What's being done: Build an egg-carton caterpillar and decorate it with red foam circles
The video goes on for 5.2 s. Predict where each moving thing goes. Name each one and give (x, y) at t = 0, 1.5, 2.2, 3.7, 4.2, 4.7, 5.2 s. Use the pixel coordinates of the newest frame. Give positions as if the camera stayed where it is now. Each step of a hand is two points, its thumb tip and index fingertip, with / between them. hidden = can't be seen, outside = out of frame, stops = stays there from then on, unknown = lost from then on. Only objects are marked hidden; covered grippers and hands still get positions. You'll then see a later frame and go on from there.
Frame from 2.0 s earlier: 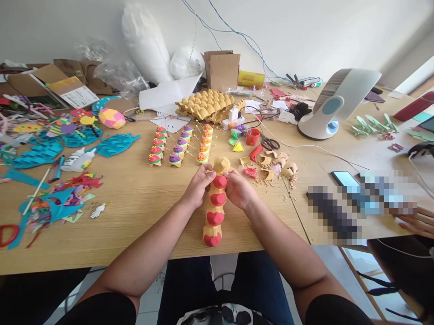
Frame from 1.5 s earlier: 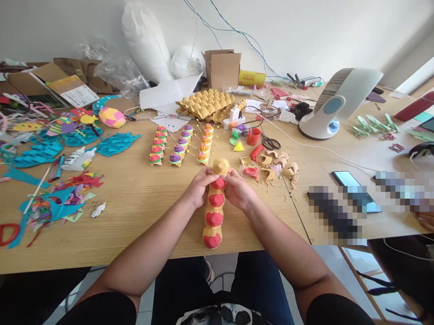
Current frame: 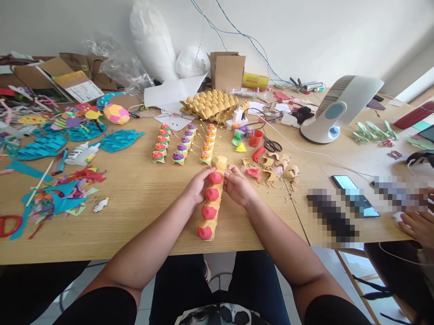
yellow egg-carton strip with red caps: (212, 199) (220, 192) (228, 191) (222, 190) (222, 191) (221, 192) (223, 186)
left hand: (216, 168)/(217, 170) (216, 169)/(214, 167) (222, 173)/(213, 169) (217, 168)/(211, 169) (217, 167)/(214, 164) (217, 166)/(216, 162) (219, 167)/(215, 159)
right hand: (223, 174)/(230, 170) (228, 169)/(232, 170) (231, 166)/(236, 167) (229, 168)/(230, 166) (225, 169)/(228, 167) (222, 171)/(225, 168) (229, 165)/(230, 163)

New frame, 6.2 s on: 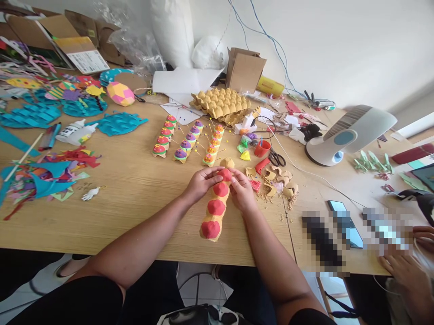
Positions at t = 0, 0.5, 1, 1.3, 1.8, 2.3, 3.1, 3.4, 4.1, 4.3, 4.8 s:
yellow egg-carton strip with red caps: (218, 199) (220, 200) (221, 201) (221, 199) (219, 199) (220, 200) (221, 202) (218, 205) stops
small plastic bag of red clay: (255, 185) (255, 185) (255, 185) (255, 185) (255, 185) (255, 185) (255, 185) (255, 185) (246, 183) (243, 181) (231, 184)
left hand: (223, 177)/(224, 168) (225, 178)/(225, 170) (225, 182)/(225, 171) (222, 175)/(225, 169) (222, 175)/(220, 163) (225, 179)/(219, 164) (224, 179)/(227, 174) (220, 175)/(224, 179) (218, 173)/(222, 175) (222, 179)/(225, 175) (225, 179)/(225, 174)
right hand: (229, 179)/(229, 169) (229, 178)/(229, 171) (227, 180)/(228, 170) (225, 181)/(229, 170) (225, 181)/(227, 171) (226, 181)/(228, 170) (230, 176)/(231, 177) (224, 181)/(226, 183) (247, 184)/(245, 173) (241, 182)/(240, 170) (226, 184)/(227, 174)

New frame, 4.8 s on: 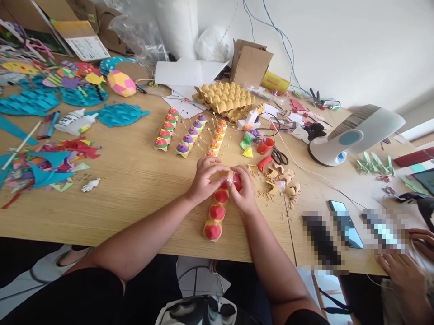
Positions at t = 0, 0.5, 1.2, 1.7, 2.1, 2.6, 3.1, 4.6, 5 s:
small plastic bag of red clay: (235, 181) (229, 180) (228, 181) (229, 179) (226, 178) (225, 180) (228, 179) (237, 176) (237, 179)
left hand: (227, 176)/(228, 170) (228, 175)/(227, 173) (228, 176)/(226, 175) (229, 178)/(228, 178) (225, 174)/(228, 174) (226, 175)/(223, 174) (229, 178)/(227, 181) (226, 173)/(221, 172) (228, 177)/(224, 173)
right hand: (229, 181)/(230, 170) (235, 177)/(233, 174) (234, 179)/(232, 177) (234, 176)/(236, 176) (225, 182)/(229, 180) (224, 184)/(226, 182) (227, 185)/(227, 184) (234, 177)/(240, 171) (235, 176)/(239, 176)

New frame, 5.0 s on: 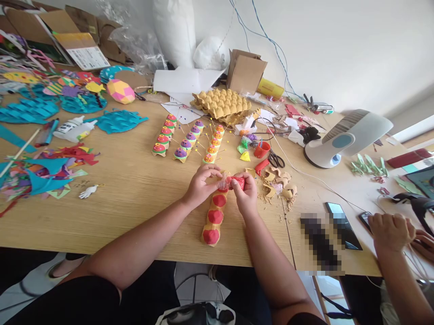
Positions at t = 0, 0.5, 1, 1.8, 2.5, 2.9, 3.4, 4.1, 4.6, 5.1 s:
small plastic bag of red clay: (234, 182) (236, 183) (235, 184) (240, 182) (237, 182) (232, 185) (235, 182) (237, 186) (238, 186) (252, 185)
small piece of red clay: hidden hidden hidden (223, 181) (219, 165) (221, 169) stops
left hand: (225, 181)/(221, 177) (226, 183)/(228, 178) (228, 187)/(229, 181) (224, 181)/(223, 181) (227, 187)/(217, 166) stops
right hand: (232, 180)/(236, 179) (233, 179)/(234, 181) (230, 180)/(231, 186) (239, 176)/(239, 179) (234, 179)/(236, 179) (229, 182)/(230, 184) (231, 185)/(232, 187) (230, 184)/(236, 180) (228, 181)/(227, 182) (244, 175)/(242, 178)

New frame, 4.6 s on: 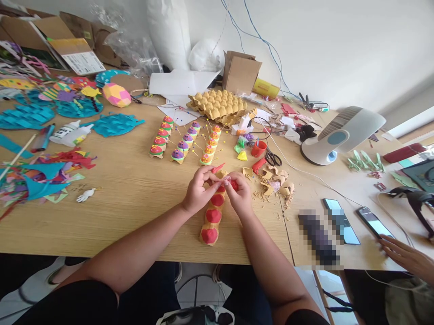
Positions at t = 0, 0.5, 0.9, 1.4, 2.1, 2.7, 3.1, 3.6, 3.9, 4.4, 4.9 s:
small plastic bag of red clay: (232, 183) (247, 182) (251, 180) (248, 182) (257, 190) stops
small piece of red clay: (217, 169) (215, 168) (215, 169) (215, 174) (221, 178) (225, 180) (222, 181) (231, 178) (240, 178) (235, 170) (226, 172)
left hand: (221, 184)/(214, 168) (220, 183)/(214, 168) (213, 176)/(213, 169) (203, 171)/(213, 172) (223, 182)/(219, 178) (224, 183)/(226, 177) (223, 183)/(226, 175) (218, 178)/(220, 169) (215, 174)/(217, 169) (217, 177)/(221, 172) (216, 175)/(219, 168)
right hand: (224, 180)/(224, 181) (240, 174)/(239, 177) (244, 171)/(243, 179) (243, 178)/(243, 183) (223, 179)/(218, 181) (232, 174)/(223, 186) (223, 182)/(220, 187) (236, 173)/(232, 172) (242, 172)/(242, 181) (238, 166)/(238, 165) (227, 171)/(228, 171)

